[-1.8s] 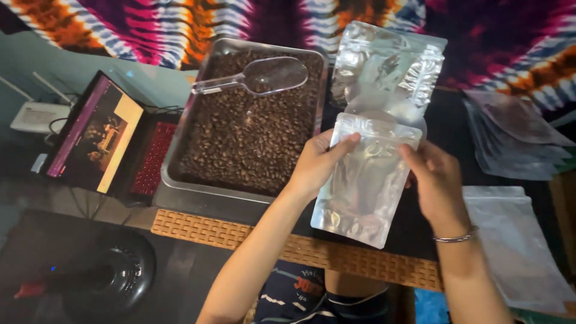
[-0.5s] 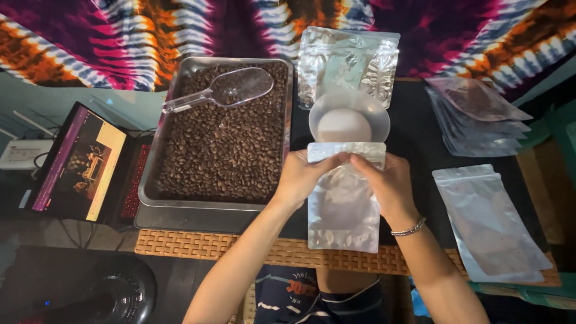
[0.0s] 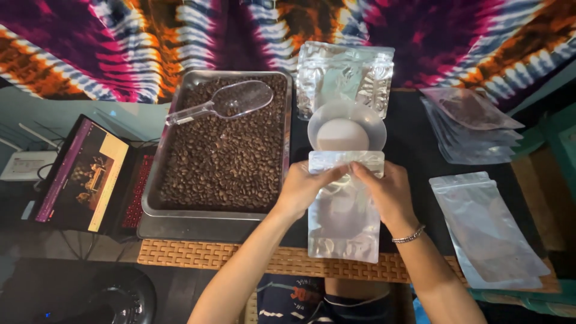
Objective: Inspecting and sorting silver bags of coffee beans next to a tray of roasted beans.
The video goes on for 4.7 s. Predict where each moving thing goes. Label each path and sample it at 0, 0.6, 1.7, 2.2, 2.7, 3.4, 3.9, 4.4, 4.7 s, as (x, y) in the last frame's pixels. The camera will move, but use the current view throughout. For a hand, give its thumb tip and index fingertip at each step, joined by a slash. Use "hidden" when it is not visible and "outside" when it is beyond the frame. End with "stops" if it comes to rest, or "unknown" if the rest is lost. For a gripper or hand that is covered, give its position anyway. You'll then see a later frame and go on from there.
silver zip pouch with clear front: (345, 206) (392, 198) (465, 216) stops
silver zip pouch with clear front: (468, 108) (468, 108) (468, 108) (466, 105) (480, 99) (332, 173) (336, 191) (352, 203) (348, 195)
left hand: (352, 165)/(340, 172) (323, 152)/(327, 147) (315, 106)/(304, 97) (315, 131)/(307, 127) (327, 144)/(320, 137) (315, 142)/(323, 139) (331, 166)/(323, 149) (348, 178)/(337, 198) (338, 181)/(337, 197)
right hand: (345, 163)/(354, 172) (422, 155)/(423, 175) (409, 87)/(406, 86) (452, 129)/(464, 116) (487, 113)/(488, 102) (397, 137)/(375, 134) (377, 171)/(374, 174) (338, 199)/(353, 201) (333, 189)/(345, 197)

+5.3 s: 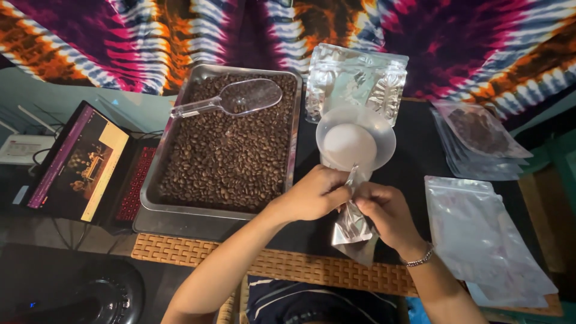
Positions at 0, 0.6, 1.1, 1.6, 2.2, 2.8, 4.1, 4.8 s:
silver zip pouch with clear front: (354, 216) (372, 208) (376, 196) (367, 185) (361, 172) (352, 152) (312, 112) (298, 90)
left hand: (351, 190)/(342, 202) (356, 193)/(333, 208) (358, 182)/(330, 184) (345, 156)/(371, 166) (362, 205)/(365, 153) (340, 141)/(319, 132) (265, 117)/(291, 122) (278, 132)/(310, 128)
right hand: (355, 199)/(363, 215) (384, 202)/(393, 222) (414, 200)/(414, 190) (417, 166)/(394, 176) (384, 132)/(385, 125) (359, 189)/(380, 159) (345, 89)/(350, 81) (321, 48)/(318, 39)

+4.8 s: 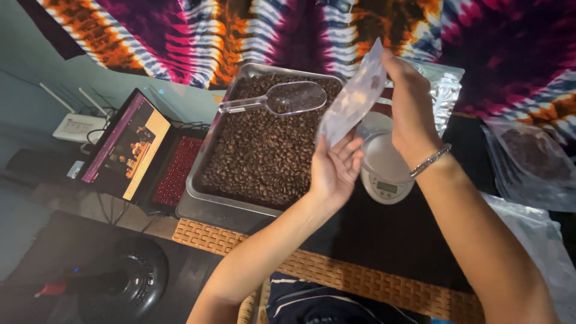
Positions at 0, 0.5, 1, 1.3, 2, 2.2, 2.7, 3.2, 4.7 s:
silver zip pouch with clear front: (354, 96) (361, 110) (364, 122) (368, 139) (368, 94) (352, 86) (315, 90) (319, 92) (337, 82)
left hand: (322, 135)/(354, 134) (322, 134)/(339, 127) (323, 134)/(340, 127) (335, 121)/(337, 114) (298, 90)/(288, 90) (305, 90)/(284, 62) (288, 96)/(288, 100) (308, 92)/(305, 96) (314, 110)/(311, 103)
right hand: (386, 56)/(380, 47) (403, 93)/(404, 80) (418, 114)/(417, 106) (448, 117)/(448, 153) (412, 83)/(423, 71) (392, 58)/(389, 58) (348, 71)/(350, 63) (349, 75)/(350, 70) (368, 69)/(368, 62)

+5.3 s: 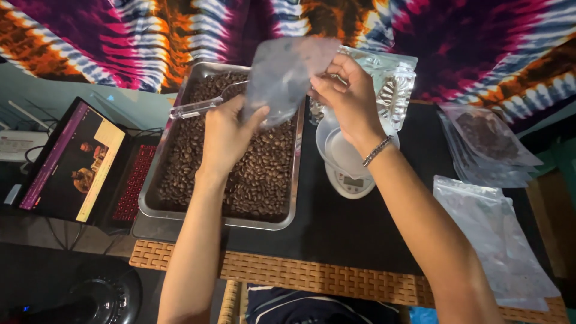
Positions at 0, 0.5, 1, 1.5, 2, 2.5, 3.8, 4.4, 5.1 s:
silver zip pouch with clear front: (288, 79) (270, 86) (299, 60) (334, 179) (365, 202) (367, 200) (370, 213) (366, 216) (362, 206)
left hand: (267, 109)/(258, 115) (271, 102)/(255, 109) (273, 110)/(255, 100) (321, 165)/(326, 128) (356, 161)/(350, 152) (367, 171)/(362, 168) (379, 181)/(373, 181) (381, 180)/(368, 188) (362, 170)/(349, 171)
right hand: (313, 78)/(319, 65) (297, 87)/(305, 68) (318, 88)/(327, 79) (483, 163)/(466, 135) (384, 173)/(389, 169) (395, 176)/(398, 196) (393, 178)/(401, 203) (371, 176)/(381, 183) (393, 174)/(407, 158)

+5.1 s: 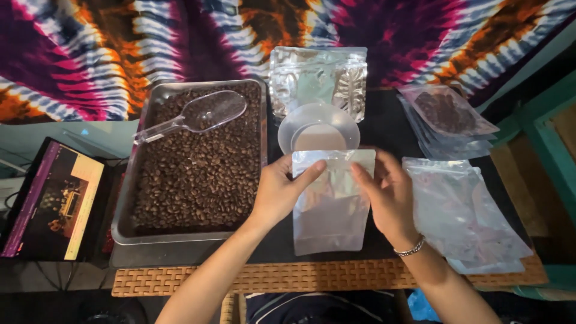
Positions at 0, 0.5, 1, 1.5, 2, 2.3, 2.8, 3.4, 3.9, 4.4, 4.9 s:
silver zip pouch with clear front: (331, 201) (377, 203) (362, 228) stops
silver zip pouch with clear front: (446, 110) (446, 110) (446, 110) (446, 110) (446, 110) (446, 110) (446, 110) (428, 111) (333, 138) (313, 141) (318, 190)
black laptop with red keyboard: (65, 203) (65, 203) (65, 203) (74, 205) (93, 205) (112, 210) (110, 203) (96, 215) stops
left hand: (321, 166)/(312, 169) (222, 154)/(223, 171) outside (8, 242)/outside (48, 248)/(49, 242) (83, 247)/(84, 245) (100, 243)/(94, 242) outside/(21, 183) (242, 117)/(308, 131) (267, 155)/(277, 150) (313, 200)/(315, 190)
right hand: (351, 165)/(363, 147) (401, 169)/(417, 146) (372, 185)/(381, 156) (460, 205)/(476, 183) (450, 213)/(452, 192) (467, 217)/(469, 193) (460, 187)/(480, 169) (425, 135)/(427, 121) (396, 189)/(384, 181) (357, 195)/(341, 181) (314, 179)/(338, 192)

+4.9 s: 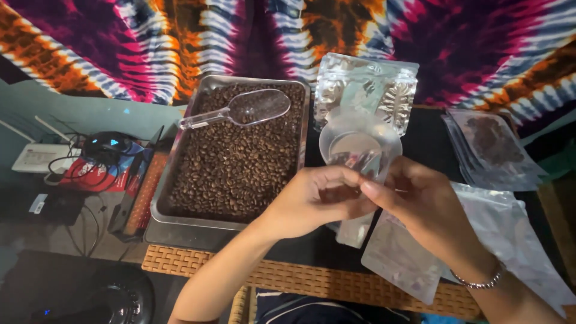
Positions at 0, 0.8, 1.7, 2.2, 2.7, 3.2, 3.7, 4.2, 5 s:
silver zip pouch with clear front: (360, 198) (358, 217) (355, 183) (367, 175) (366, 175) (361, 197) (341, 189) (296, 132) (313, 127)
left hand: (367, 206)/(370, 196) (371, 199)/(359, 217) (366, 220)/(347, 147) (354, 182)/(346, 173) (329, 176)/(343, 132) (367, 193)/(350, 143) (350, 161)/(333, 135) (257, 104)/(253, 116) (282, 152)/(286, 150)
right hand: (367, 185)/(389, 202) (353, 213)/(355, 219) (397, 198)/(405, 195) (406, 144)/(413, 169) (394, 152)/(398, 151) (367, 154)/(370, 166) (373, 133)/(375, 147) (348, 168)/(351, 136) (347, 97)/(352, 86)

